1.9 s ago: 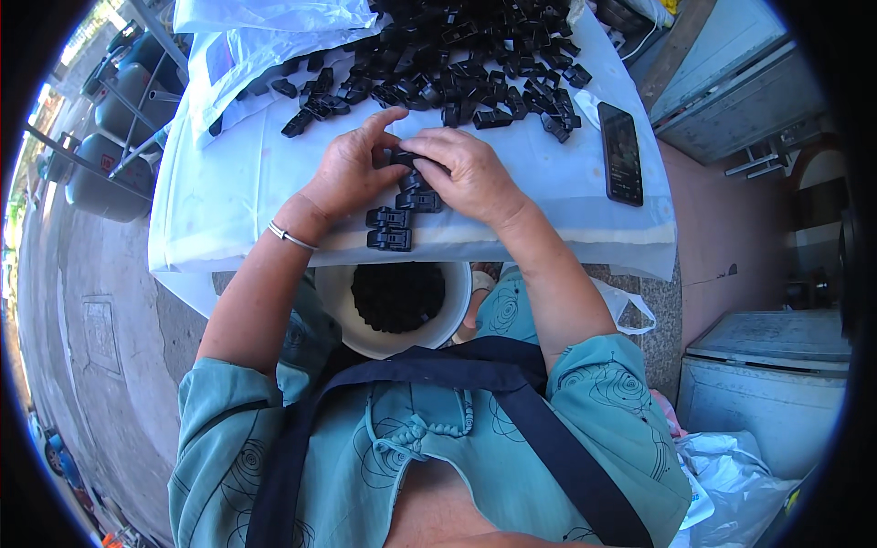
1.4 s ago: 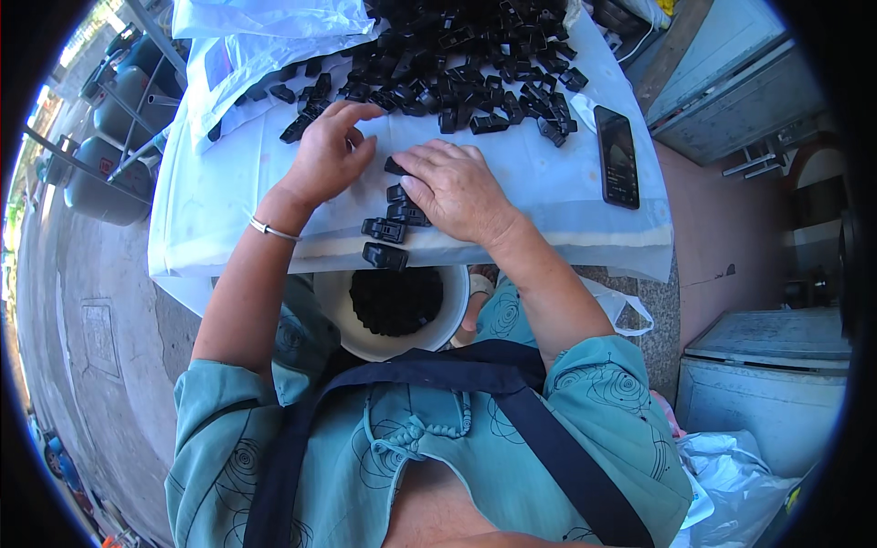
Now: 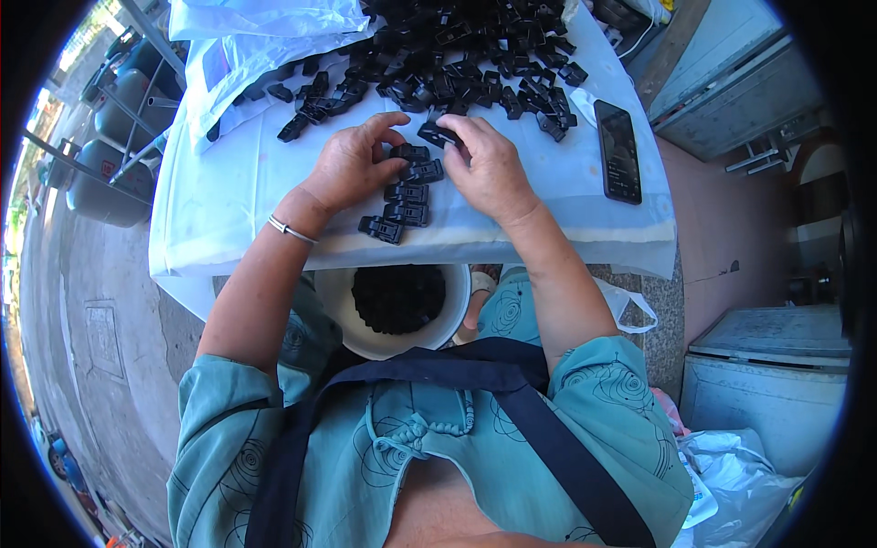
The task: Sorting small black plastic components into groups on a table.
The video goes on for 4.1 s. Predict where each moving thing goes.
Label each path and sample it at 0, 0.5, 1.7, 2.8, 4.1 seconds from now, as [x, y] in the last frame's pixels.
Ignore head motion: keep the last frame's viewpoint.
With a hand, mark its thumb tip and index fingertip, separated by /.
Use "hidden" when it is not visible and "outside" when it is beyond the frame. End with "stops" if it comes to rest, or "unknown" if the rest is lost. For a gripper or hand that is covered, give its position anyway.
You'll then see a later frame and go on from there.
black plastic buckle: [408, 153] [404, 154] [397, 215] stops
black plastic buckle: hidden hidden [394, 129] [396, 160] [394, 159]
black plastic clip: hidden hidden hidden [503, 137] [449, 152]
left hand: [396, 165]/[406, 117] [381, 128]/[391, 97] [385, 138]/[388, 115] [379, 172]/[383, 147] [380, 168]/[382, 143]
right hand: [445, 150]/[440, 120] [419, 171]/[408, 147] [450, 117]/[437, 102] [493, 148]/[509, 128] [445, 161]/[448, 137]

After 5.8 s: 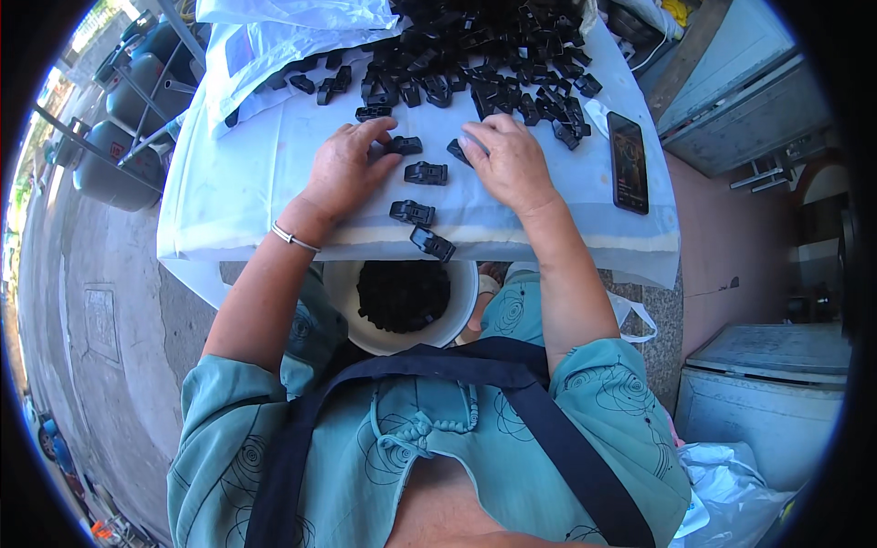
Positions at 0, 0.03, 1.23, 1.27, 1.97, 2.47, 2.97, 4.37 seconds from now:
black plastic buckle: [401, 145] [403, 148] [421, 165] stops
black plastic buckle: [373, 112] [373, 112] [403, 133] [399, 130] [407, 142] [407, 145] [424, 158] [424, 158]
black plastic clip: hidden hidden [467, 112] [462, 114] [455, 134] hidden hidden hidden
black plastic buckle: hidden hidden hidden hidden hidden hidden [406, 115] [402, 144]
left hand: [393, 150]/[388, 125] [395, 154]/[392, 127] [393, 129]/[388, 125] [389, 124]/[382, 124] [390, 158]/[402, 132] [403, 160]/[405, 115] [401, 125]/[403, 104] [404, 159]/[409, 101]
right hand: [465, 148]/[464, 123] [467, 149]/[466, 125] [483, 125]/[471, 107] [478, 126]/[465, 110] [468, 136]/[477, 131] [423, 158]/[410, 139] [488, 108]/[495, 91] [420, 148]/[412, 131]

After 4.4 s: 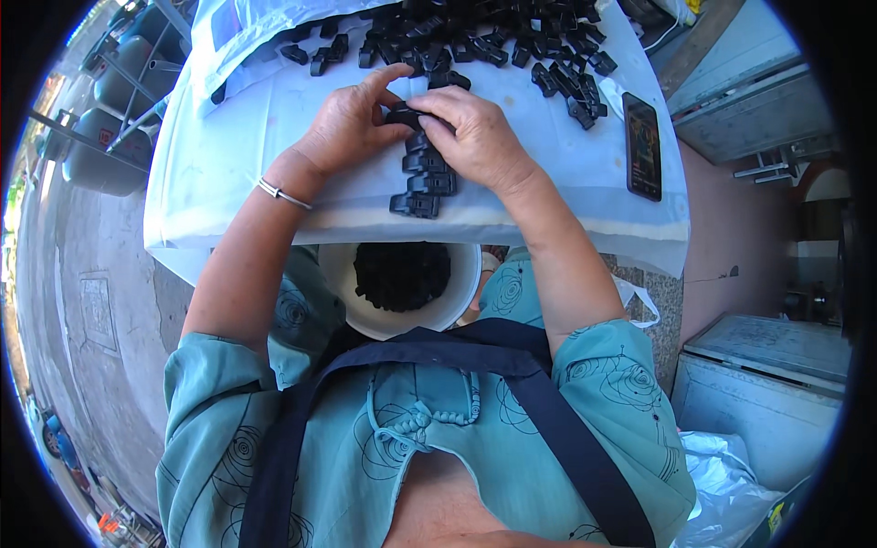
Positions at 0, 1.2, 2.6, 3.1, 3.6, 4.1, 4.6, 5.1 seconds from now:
black plastic buckle: [403, 116] [405, 205] stops
black plastic buckle: hidden hidden [405, 160] [407, 159] [413, 160] [400, 178] stops
black plastic clip: hidden [463, 95] [425, 134] hidden hidden hidden hidden hidden
black plastic buckle: hidden hidden [376, 78] [376, 78] [371, 97] [391, 126] [386, 130] [385, 137]
black plastic clip: hidden hidden [430, 107] [430, 107] [430, 107] [411, 105] [432, 121] hidden
left hand: [404, 132]/[410, 70] [416, 91]/[401, 63] [390, 174]/[402, 114] [369, 140]/[375, 101] [366, 107]/[366, 86] [373, 137]/[373, 123] [378, 147]/[382, 97] [372, 138]/[373, 85]
right hand: [422, 120]/[413, 102] [474, 105]/[463, 82] [434, 155]/[421, 126] [409, 175]/[395, 149] [401, 186]/[397, 151] [432, 124]/[403, 107] [437, 134]/[429, 106] [405, 155]/[395, 128]

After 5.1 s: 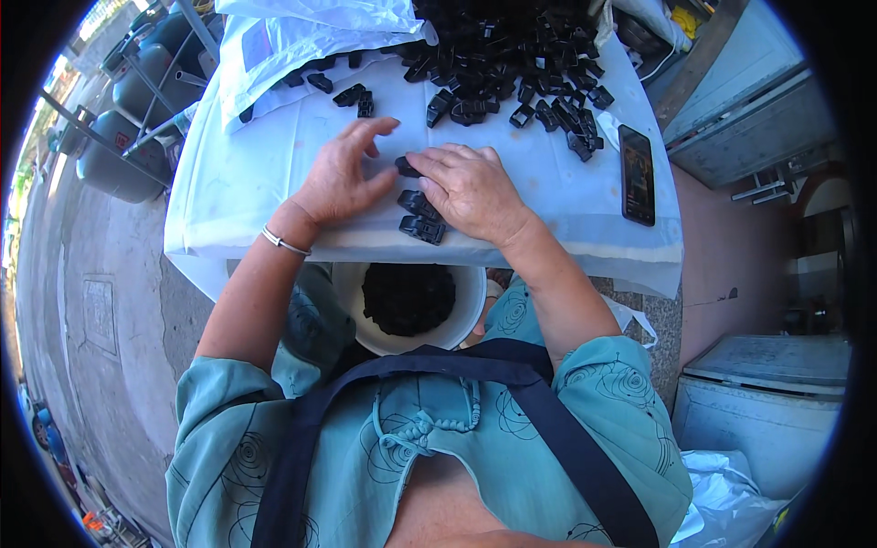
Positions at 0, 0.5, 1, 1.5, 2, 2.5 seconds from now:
black plastic buckle: [408, 166] [440, 171] [440, 171] [440, 171] [440, 171] [423, 189]
black plastic buckle: [366, 104] [385, 128] [393, 138] [408, 165] [400, 159] [415, 163]
black plastic clip: hidden [432, 125] [445, 131] [475, 131] [431, 162] hidden
left hand: [391, 166]/[393, 117] [390, 138]/[385, 122] [399, 149]/[398, 128] [408, 176]/[415, 153] [414, 177]/[414, 123] [354, 124]/[352, 96]
right hand: [421, 183]/[412, 158] [438, 116]/[446, 109] [456, 133]/[457, 109] [462, 134]/[471, 116] [430, 168]/[419, 145] [423, 200]/[423, 165]

